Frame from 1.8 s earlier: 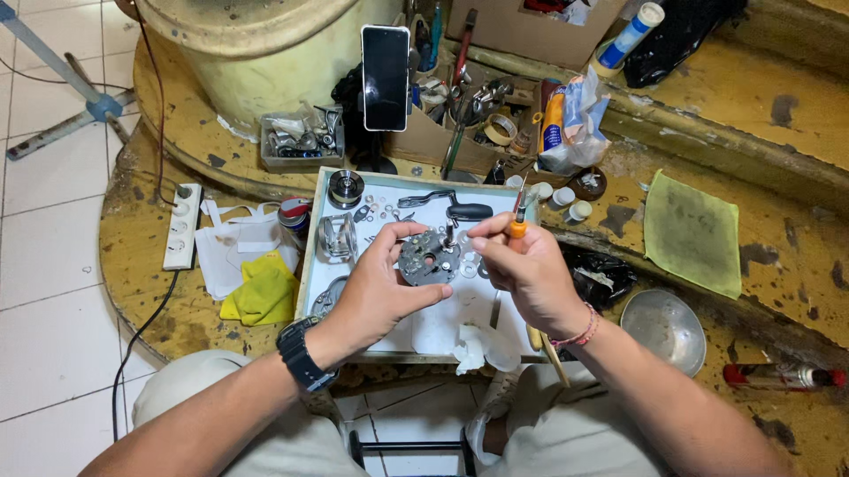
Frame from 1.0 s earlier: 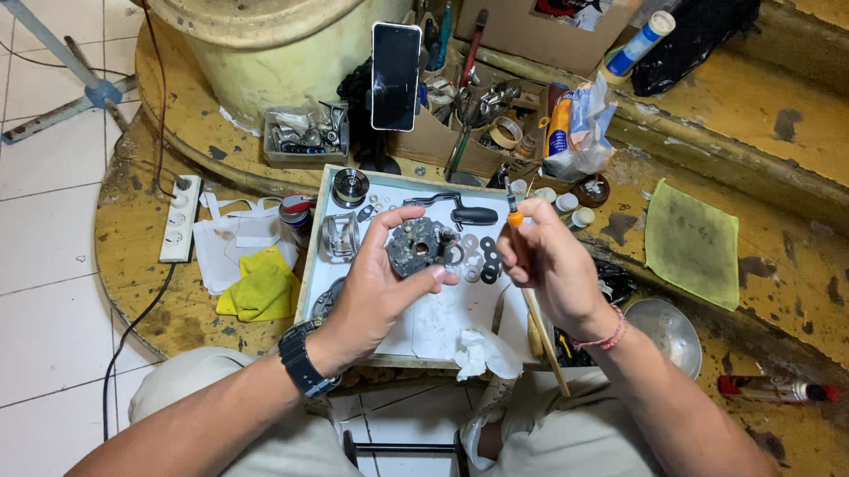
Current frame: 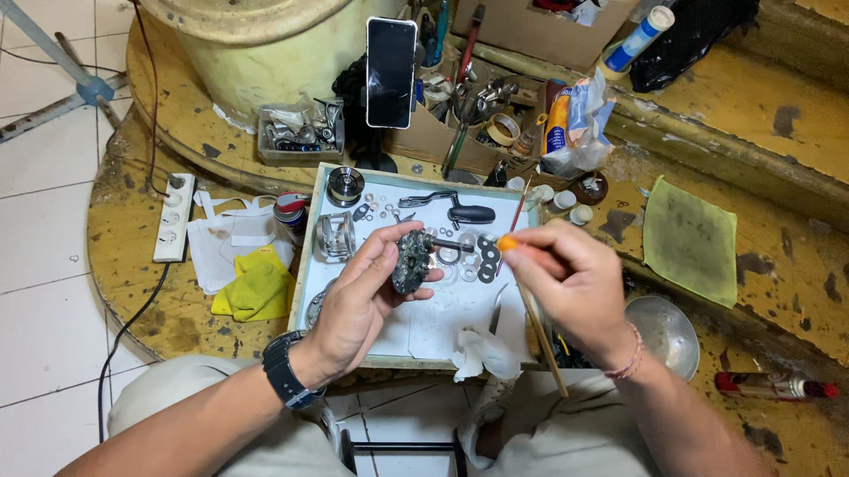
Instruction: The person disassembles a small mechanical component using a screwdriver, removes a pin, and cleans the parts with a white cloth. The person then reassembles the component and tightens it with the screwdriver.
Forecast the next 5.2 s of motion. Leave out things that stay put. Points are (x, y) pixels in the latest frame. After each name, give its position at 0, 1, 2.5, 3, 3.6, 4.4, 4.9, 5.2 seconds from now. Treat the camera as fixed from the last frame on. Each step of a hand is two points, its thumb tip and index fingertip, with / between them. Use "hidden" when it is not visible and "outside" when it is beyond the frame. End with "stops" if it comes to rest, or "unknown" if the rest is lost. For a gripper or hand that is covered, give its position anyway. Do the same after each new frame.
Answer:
dark round reel side plate with shaft: (413, 261) (424, 311) (413, 327) (420, 282) (424, 282) (425, 279) (426, 273) (421, 277)
orange-handled screwdriver: (511, 245) (497, 256) (512, 245) (490, 280) (486, 280) (485, 279) (483, 278) (475, 278)
left hand: (388, 246)/(417, 223) (421, 287)/(444, 277) (401, 276)/(457, 307) (411, 279)/(434, 248) (416, 279)/(441, 245) (418, 279)/(441, 245) (422, 284)/(437, 245) (418, 283)/(431, 249)
right hand: (501, 254)/(505, 235) (496, 260)/(492, 257) (517, 249)/(513, 250) (487, 287)/(490, 278) (481, 286)/(489, 276) (482, 284)/(488, 277) (469, 286)/(483, 279) (462, 286)/(480, 277)

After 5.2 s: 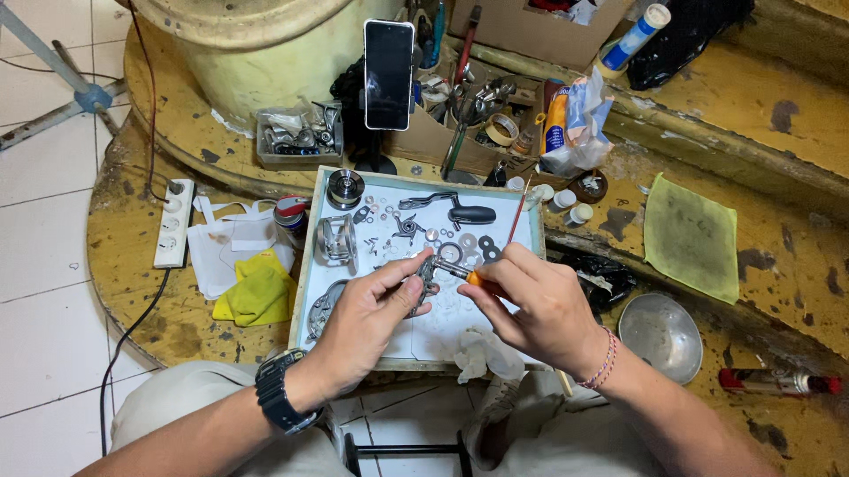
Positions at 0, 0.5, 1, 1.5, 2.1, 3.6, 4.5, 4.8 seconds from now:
orange-handled screwdriver: (478, 280) (466, 267) (457, 271) (464, 268) (474, 271) (462, 267) stops
left hand: (420, 285)/(432, 251) (414, 261)/(426, 240) stops
right hand: (465, 288)/(483, 278) (455, 268)/(464, 257) (467, 268)/(470, 277) (469, 264)/(469, 271) (451, 278)/(470, 261) (470, 266)/(463, 268) (467, 263)/(460, 260) (466, 265)/(460, 262)

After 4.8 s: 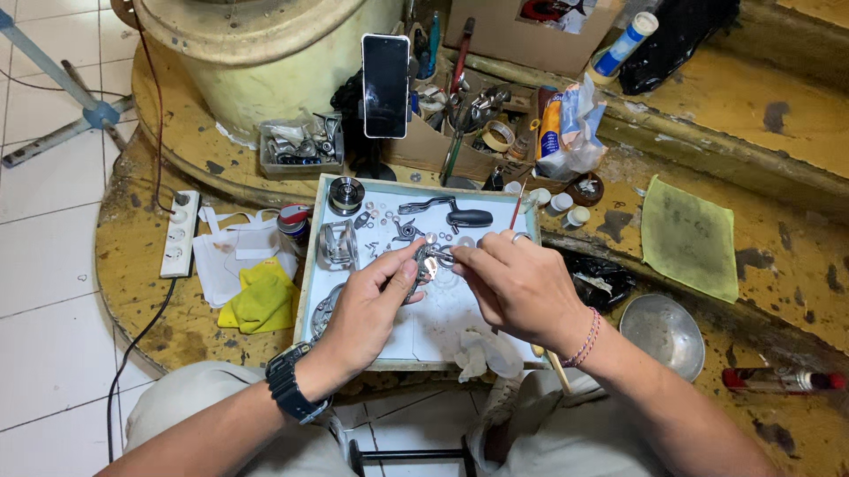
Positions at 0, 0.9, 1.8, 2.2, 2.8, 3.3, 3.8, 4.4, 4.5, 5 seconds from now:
dark round reel side plate with shaft: (418, 266) (418, 265) (418, 267) (418, 266) (417, 267) (411, 266) (375, 218) (377, 217) (376, 217) (384, 235)
orange-handled screwdriver: (455, 261) (450, 263) (448, 263) (447, 261) hidden hidden hidden hidden hidden (442, 241)
left hand: (412, 265)/(422, 243) (415, 261)/(423, 239) (416, 262)/(425, 239) (415, 260)/(424, 238) (421, 260)/(427, 239) (404, 255)/(416, 234) (349, 204)/(381, 198) (348, 198)/(385, 197) (347, 198)/(384, 197) (349, 203)/(404, 206)
right hand: (463, 263)/(457, 260) (456, 270)/(448, 257) (450, 275)/(444, 255) (461, 267)/(447, 260) (461, 273)/(439, 263) (464, 274)/(439, 261) (425, 287)/(410, 276) (406, 298)/(396, 288) (408, 295)/(397, 282) (437, 248)/(430, 225)

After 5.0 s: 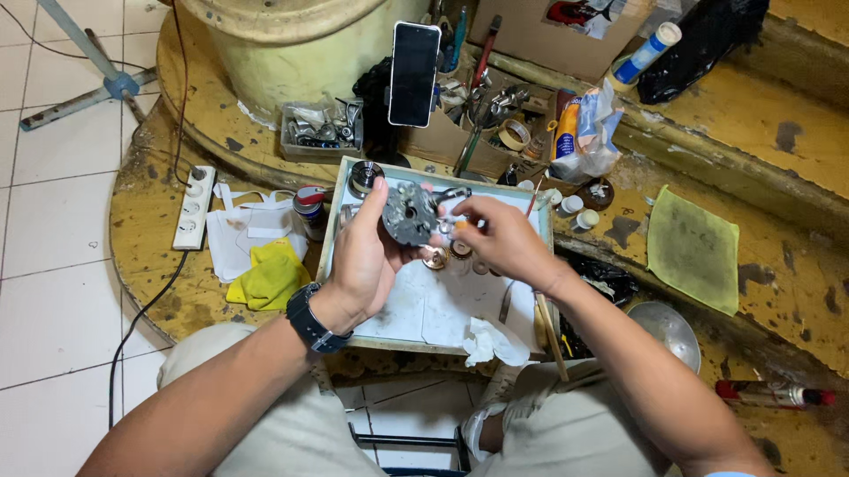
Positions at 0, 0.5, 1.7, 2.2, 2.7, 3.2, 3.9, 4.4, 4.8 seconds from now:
dark round reel side plate with shaft: (410, 215) (429, 243) (465, 255) (481, 243) (478, 250) (465, 261) (459, 255) (453, 249) (453, 249)
orange-handled screwdriver: (460, 228) (540, 196) (507, 240) (512, 223) (514, 237) (525, 234) (535, 225) (508, 256) (501, 257)
left hand: (380, 180)/(430, 188) (405, 202)/(456, 228) (445, 219)/(485, 229) (498, 281)/(489, 210) (491, 261)/(496, 229) (446, 219)/(506, 284) (435, 219)/(498, 268) (432, 218)/(488, 249) (433, 217)/(487, 247)
right hand: (455, 234)/(450, 211) (562, 181)/(586, 150) (511, 237)/(543, 199) (498, 231)/(523, 194) (515, 220)/(537, 186) (544, 206)/(556, 175) (559, 196)/(573, 167) (523, 261)/(566, 229) (515, 259)/(556, 233)

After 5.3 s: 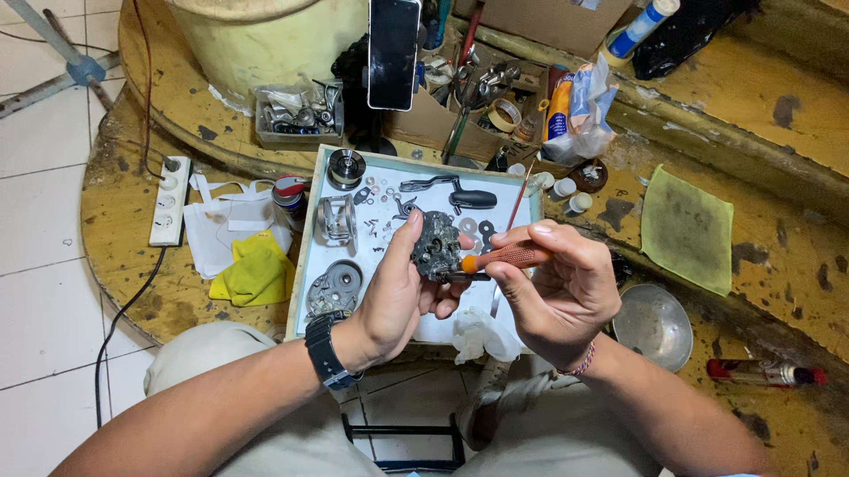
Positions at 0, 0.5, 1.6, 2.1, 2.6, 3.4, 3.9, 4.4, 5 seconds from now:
dark round reel side plate with shaft: (435, 246) (434, 239) (422, 229) (429, 236) stops
orange-handled screwdriver: (484, 261) (479, 262) (468, 241) (477, 251) (474, 254) (469, 258) (475, 260) (475, 260) (465, 262)
left hand: (412, 214)/(472, 241) (409, 203)/(465, 239) (397, 191)/(443, 227) (419, 193)/(448, 232) (424, 195)/(454, 225) (422, 201)/(449, 206) (423, 201)/(453, 206) stops
right hand: (494, 265)/(543, 236) (490, 272)/(538, 244) (499, 229)/(471, 208) (482, 258)/(481, 247) (468, 259)/(474, 252) (469, 257)/(474, 257) (470, 264)/(474, 261) (460, 278)/(464, 261) (466, 269)/(464, 262)

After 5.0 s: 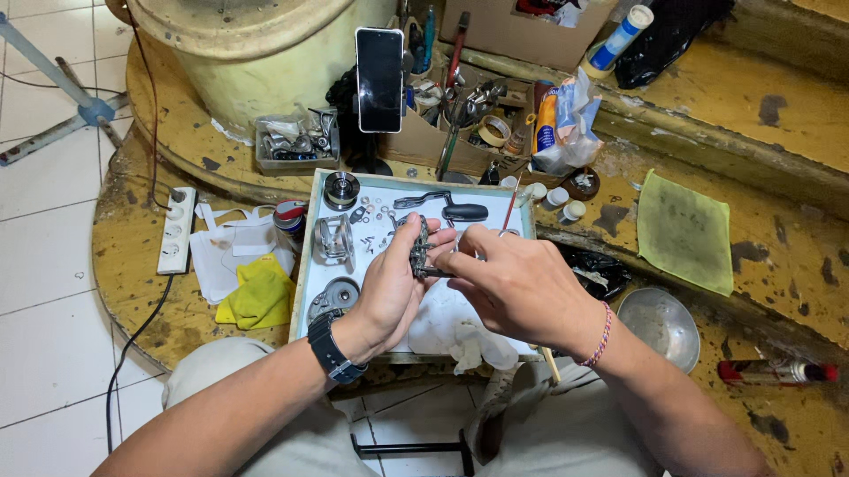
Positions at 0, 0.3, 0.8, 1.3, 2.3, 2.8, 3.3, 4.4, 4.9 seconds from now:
dark round reel side plate with shaft: (419, 249) (420, 250) (420, 250) (422, 252) (420, 250) (422, 250) (415, 248) (332, 202) (341, 205)
left hand: (413, 214)/(443, 222) (414, 216)/(443, 223) (414, 216)/(442, 223) (417, 220)/(442, 224) (415, 216)/(442, 222) (420, 217)/(442, 223) (407, 215)/(435, 223) (298, 172)/(354, 172) (309, 172)/(365, 176)
right hand: (452, 277)/(450, 270) (449, 285)/(444, 270) (450, 278)/(442, 271) (441, 284)/(441, 270) (447, 290)/(437, 269) (456, 282)/(438, 279) (466, 272)/(451, 271) (420, 267)/(409, 256) (405, 277)/(386, 267)

